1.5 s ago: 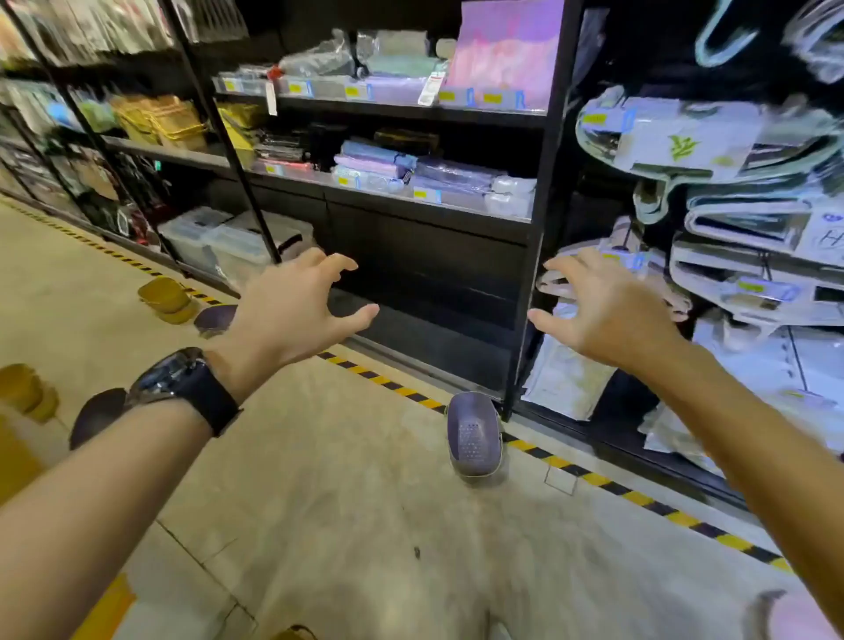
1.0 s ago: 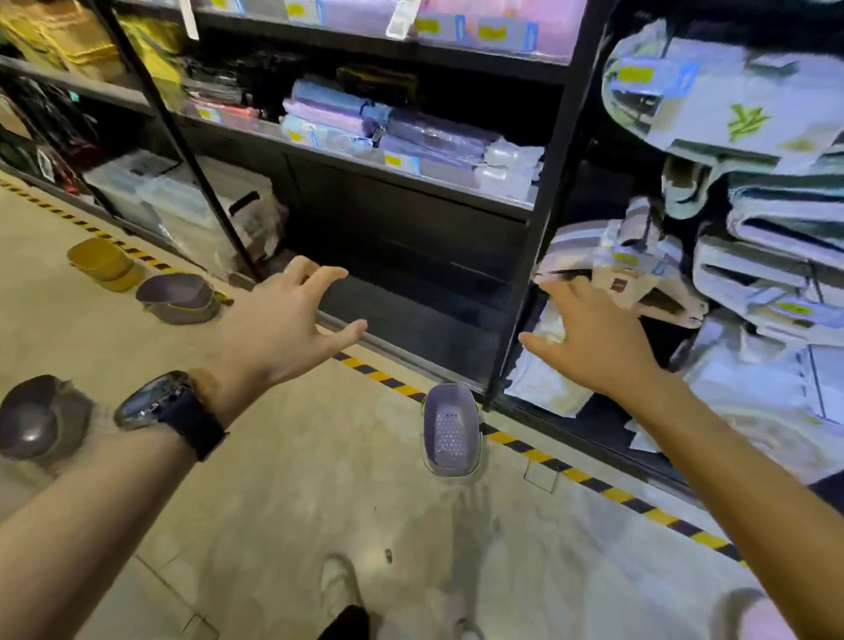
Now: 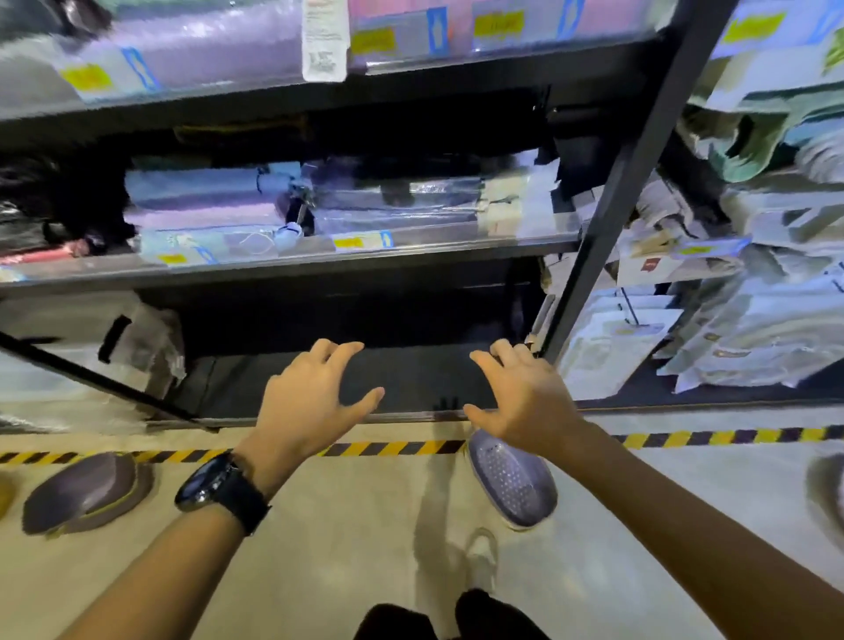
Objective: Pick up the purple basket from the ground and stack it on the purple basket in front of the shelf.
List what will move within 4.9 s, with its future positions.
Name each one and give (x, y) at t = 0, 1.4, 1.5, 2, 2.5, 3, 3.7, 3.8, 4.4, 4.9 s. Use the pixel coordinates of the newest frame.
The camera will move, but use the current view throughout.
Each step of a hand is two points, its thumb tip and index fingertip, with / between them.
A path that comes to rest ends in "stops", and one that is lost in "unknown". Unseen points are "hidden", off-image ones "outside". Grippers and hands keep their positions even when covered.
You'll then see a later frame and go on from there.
purple basket with yellow handles: (512, 480) (510, 468) (509, 468) (489, 448) (397, 437) (312, 448) (333, 445) (334, 445) stops
left hand: (383, 383)/(358, 337) (490, 429)/(484, 433) (492, 429)/(485, 436) (451, 398)/(444, 410) (340, 415)/(343, 436) (261, 436)/(269, 460) (290, 438)/(299, 454) (291, 439)/(300, 455) (297, 429)/(288, 412) (246, 409)/(248, 371)
right hand: (464, 402)/(475, 350) (541, 509)/(539, 507) (543, 511)/(538, 507) (544, 491)/(529, 483) (461, 441)/(456, 444) (362, 444)/(354, 445) (375, 442)/(364, 445) (376, 442)/(366, 446) (339, 421)/(357, 400) (286, 414)/(316, 373)

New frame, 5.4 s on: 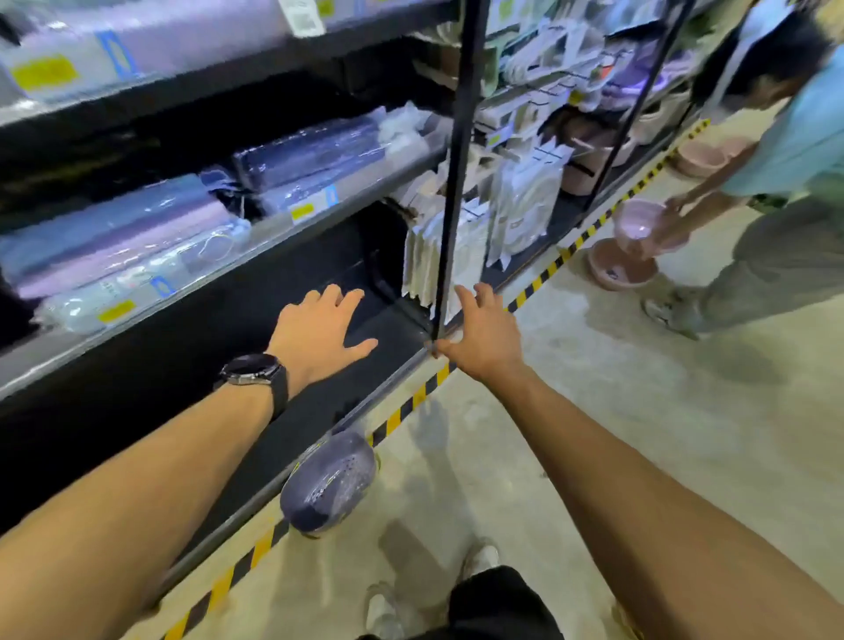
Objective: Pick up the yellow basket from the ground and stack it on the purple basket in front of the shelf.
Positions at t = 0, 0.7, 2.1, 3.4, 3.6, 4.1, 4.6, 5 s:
yellow basket with dark handles: (626, 622) (626, 622) (626, 622) (680, 607) (695, 624) outside (556, 617) (424, 546)
left hand: (376, 340)/(358, 289) (812, 389)/(829, 351) outside (796, 608)/(757, 589) (833, 637)/(787, 615) outside outside outside
right hand: (435, 340)/(459, 289) outside outside outside outside outside (480, 569)/(507, 557) (378, 460)/(393, 471)

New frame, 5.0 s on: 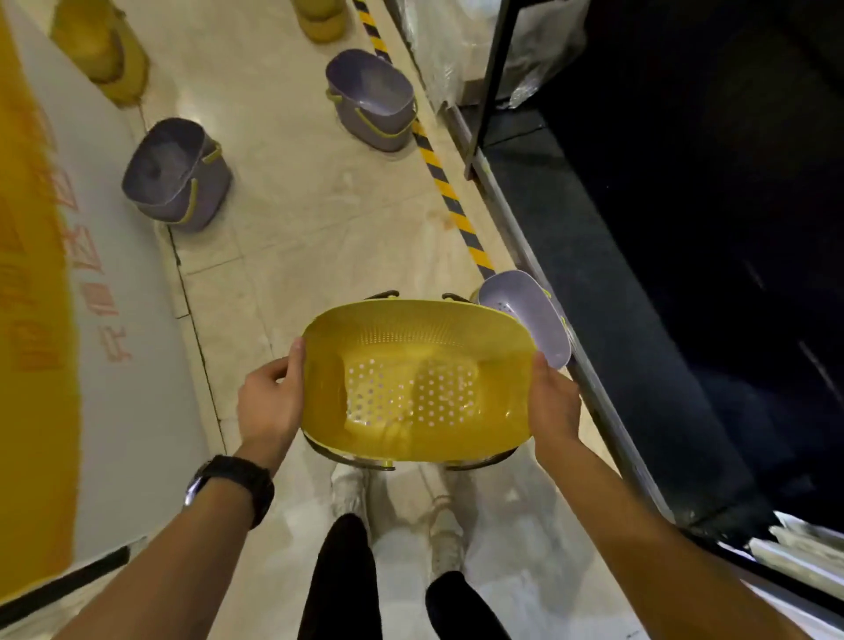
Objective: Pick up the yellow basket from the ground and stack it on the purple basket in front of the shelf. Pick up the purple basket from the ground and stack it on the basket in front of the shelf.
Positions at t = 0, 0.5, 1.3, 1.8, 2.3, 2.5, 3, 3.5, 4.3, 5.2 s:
yellow basket with dark handles: (418, 381) (508, 303) (570, 305) (540, 316) (536, 319) (534, 321) (518, 299) stops
left hand: (297, 336)/(312, 363) (449, 207)/(435, 240) (549, 225)/(521, 248) (526, 251)/(506, 268) (522, 256)/(506, 272) (520, 258)/(502, 272) (519, 225)/(526, 192) outside outside outside
right hand: (543, 351)/(519, 370) (620, 349)/(600, 351) (625, 365)/(611, 359) (582, 365)/(563, 360) (578, 371)/(558, 367) (575, 370)/(559, 363) (550, 263)/(596, 241) (486, 17)/outside outside outside

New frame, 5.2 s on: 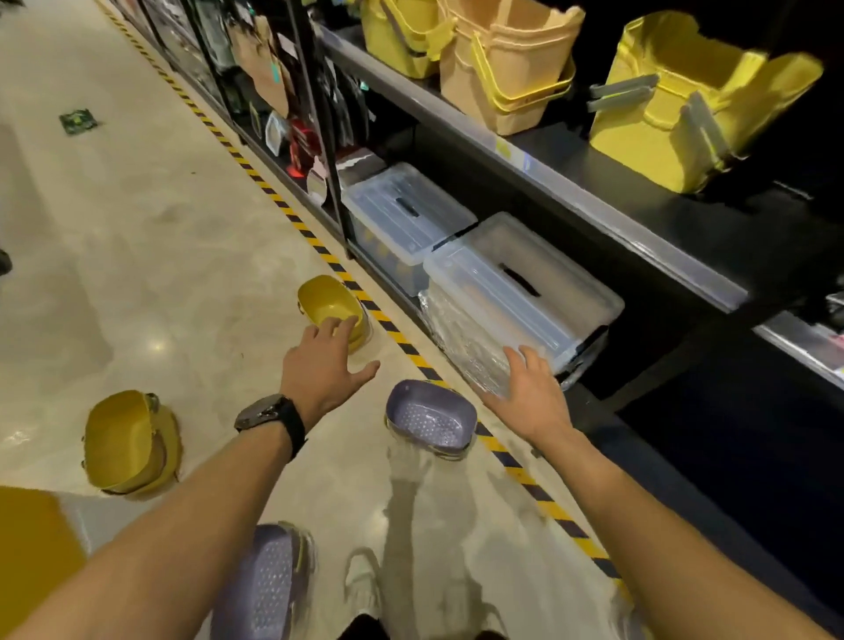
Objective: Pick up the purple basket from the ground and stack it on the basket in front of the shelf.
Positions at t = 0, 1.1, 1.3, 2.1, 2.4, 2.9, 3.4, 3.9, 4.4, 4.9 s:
purple basket with yellow handles: (431, 417) (431, 417) (431, 417) (435, 413) (441, 400) (452, 384) (538, 441) outside outside outside
left hand: (377, 360)/(352, 316) (408, 393)/(396, 375) (404, 391)/(391, 387) (398, 367)/(399, 382) (399, 348)/(401, 366) (398, 315)/(399, 337) (503, 334)/(485, 374) (747, 575)/(704, 604) outside outside
right hand: (476, 389)/(505, 348) (460, 419)/(483, 410) (456, 425)/(472, 420) (485, 408)/(481, 414) (498, 397)/(496, 403) (525, 388)/(520, 398) (652, 507)/(622, 502) outside outside outside

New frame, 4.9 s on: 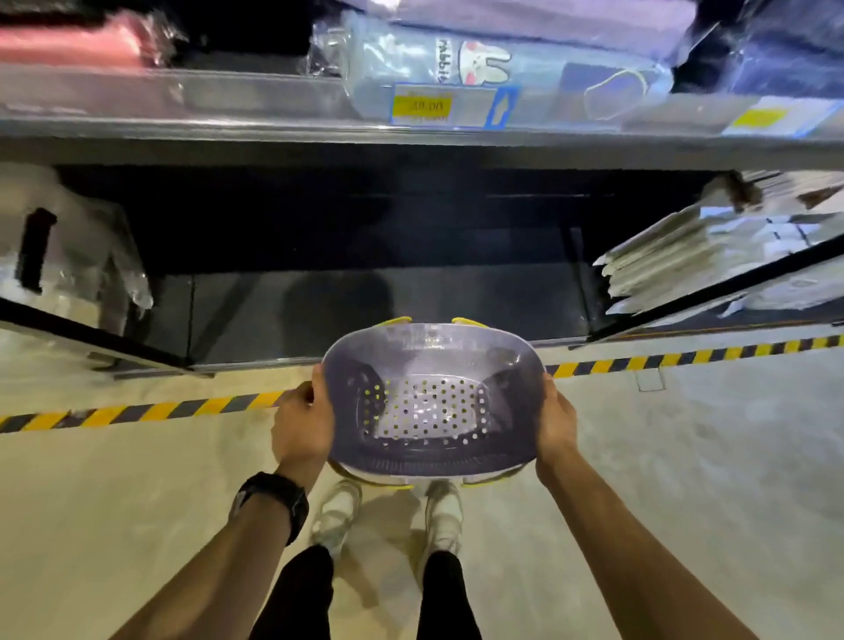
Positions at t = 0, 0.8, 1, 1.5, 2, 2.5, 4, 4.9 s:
purple basket with yellow handles: (433, 400) (415, 393) stops
left hand: (314, 364)/(333, 405) (353, 374)/(366, 396) (352, 374)/(363, 395) (349, 380)/(359, 391) (361, 386)/(340, 368) (275, 440)/(211, 397) unknown
right hand: (540, 377)/(525, 385) (492, 371)/(483, 379) (485, 373)/(475, 379) (484, 373)/(472, 376) (430, 367)/(440, 333) (342, 400)/(320, 315) unknown

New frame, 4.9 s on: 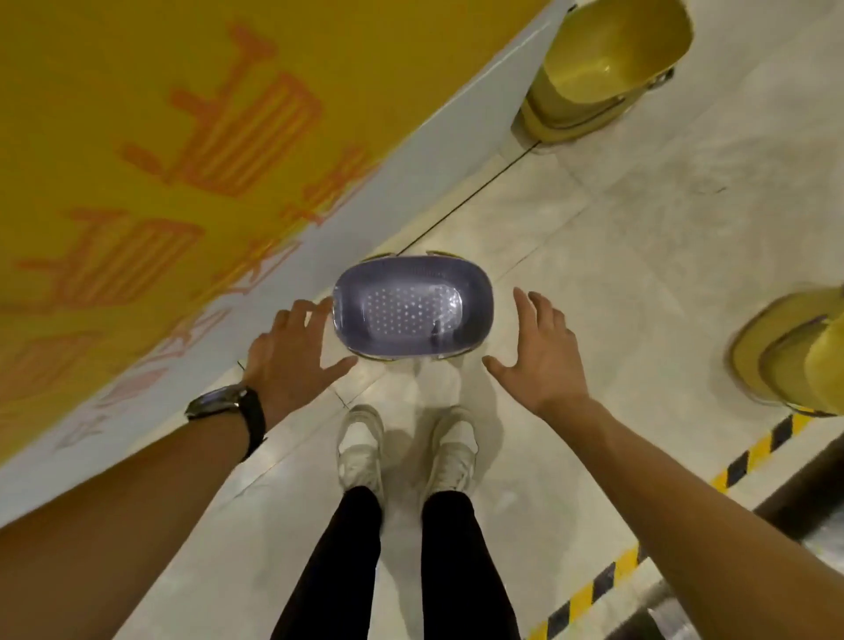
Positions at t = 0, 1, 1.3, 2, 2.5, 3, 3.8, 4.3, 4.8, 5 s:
purple basket with yellow handles: (413, 306) (422, 306) (434, 297) (583, 278) (648, 504) outside outside outside outside outside
left hand: (357, 353)/(325, 298) (332, 282)/(351, 299) (332, 261)/(349, 290) (451, 111)/(442, 190) (723, 365)/(626, 391) outside outside outside outside outside
right hand: (482, 352)/(521, 289) (496, 284)/(484, 289) (537, 269)/(512, 281) outside/(781, 331) outside outside outside outside outside outside

